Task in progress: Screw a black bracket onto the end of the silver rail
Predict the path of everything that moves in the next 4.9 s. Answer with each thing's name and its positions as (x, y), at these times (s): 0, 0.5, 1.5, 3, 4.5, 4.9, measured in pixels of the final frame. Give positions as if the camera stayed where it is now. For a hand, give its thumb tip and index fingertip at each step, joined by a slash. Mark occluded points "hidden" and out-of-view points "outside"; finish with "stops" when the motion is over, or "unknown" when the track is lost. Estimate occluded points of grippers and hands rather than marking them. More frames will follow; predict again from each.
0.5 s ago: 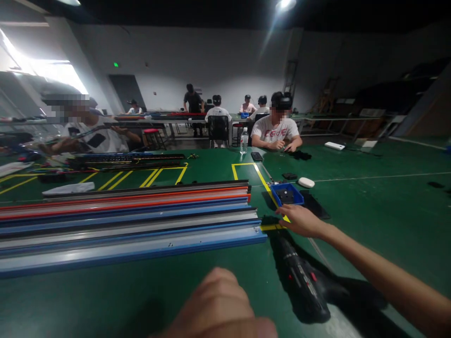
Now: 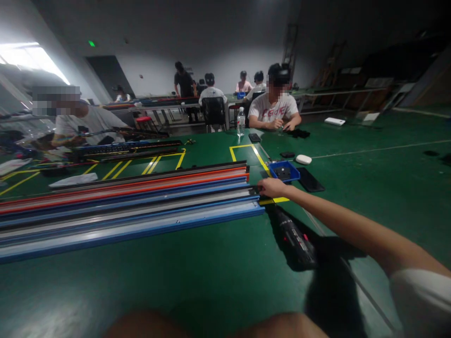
black cordless drill: (297, 241) (297, 241) (297, 241) (297, 241) (305, 228) (302, 220)

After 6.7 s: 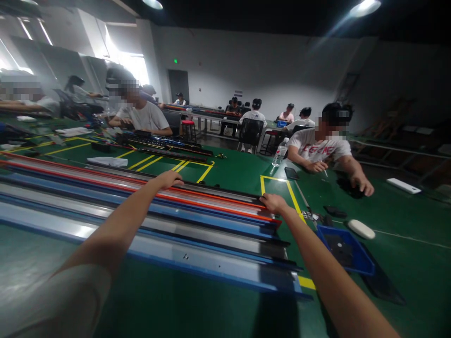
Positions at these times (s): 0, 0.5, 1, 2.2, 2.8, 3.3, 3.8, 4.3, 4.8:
silver rail with black edges: (148, 176) (154, 179) (159, 174) (127, 171) (94, 184) (94, 194) (81, 224) (81, 235) (70, 261)
left hand: (185, 183)/(181, 185) (185, 184)/(181, 185) (183, 174)/(181, 174) (161, 163)/(158, 165) (143, 166)/(140, 169) (129, 174)/(130, 177) (117, 200)/(120, 196) (108, 209)/(115, 202) (84, 232)/(98, 225)
right hand: (261, 205)/(262, 200) (260, 204)/(260, 199) (261, 199)/(262, 194) (269, 194)/(268, 188) (269, 193)/(270, 194) (273, 209)/(272, 208) (274, 224)/(274, 222) (277, 245)/(282, 246) (276, 276)/(282, 277)

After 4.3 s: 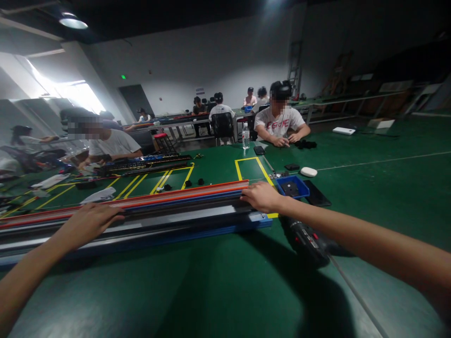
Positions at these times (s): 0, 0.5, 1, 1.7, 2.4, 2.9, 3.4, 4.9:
silver rail with black edges: (113, 230) (112, 245) (109, 264) (114, 285) (116, 293) (116, 294) (116, 287) (155, 281)
silver rail with red edges: (127, 203) (127, 203) (127, 203) (127, 203) (127, 203) (127, 203) (127, 203) (141, 201)
left hand: (120, 218)/(123, 215) (110, 237)/(117, 233) (102, 258)/(115, 256) (97, 281)/(114, 280) (101, 291)/(115, 286) (99, 293)/(116, 288) unknown
right hand: (241, 197)/(247, 199) (244, 214)/(250, 216) (245, 233)/(251, 233) (241, 248)/(248, 252) (241, 255)/(249, 257) (239, 256)/(246, 258) (237, 258)/(242, 260) (232, 184)/(235, 183)

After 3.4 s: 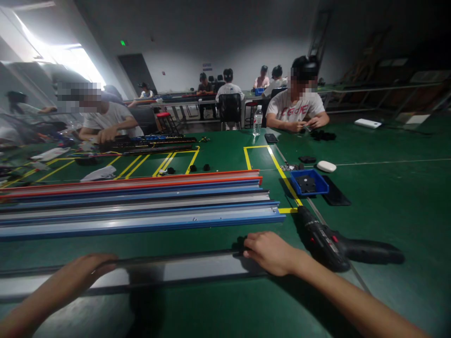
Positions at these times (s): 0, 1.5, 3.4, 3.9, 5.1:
silver rail with black edges: (116, 277) (156, 269) stops
silver rail with red edges: (128, 185) (144, 182) (148, 176) (142, 176) (138, 177)
silver rail with blue edges: (125, 197) (125, 197) (125, 197) (125, 197) (135, 196)
right hand: (245, 253)/(250, 255) (241, 173)/(243, 173) (250, 170)/(251, 165) (247, 162)/(250, 159) (245, 189)/(244, 182)

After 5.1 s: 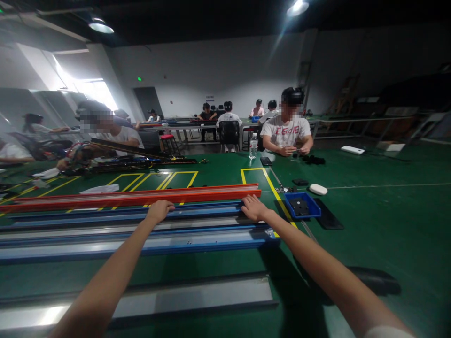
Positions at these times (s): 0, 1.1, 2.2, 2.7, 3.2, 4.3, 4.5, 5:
silver rail with blue edges: (130, 216) (136, 209) (143, 207) (140, 207) (133, 209) stops
left hand: (176, 208)/(176, 211) (179, 202)/(179, 204) (181, 198)/(179, 195) (181, 198)/(179, 196) (158, 218)/(159, 215) (157, 216)/(156, 220) stops

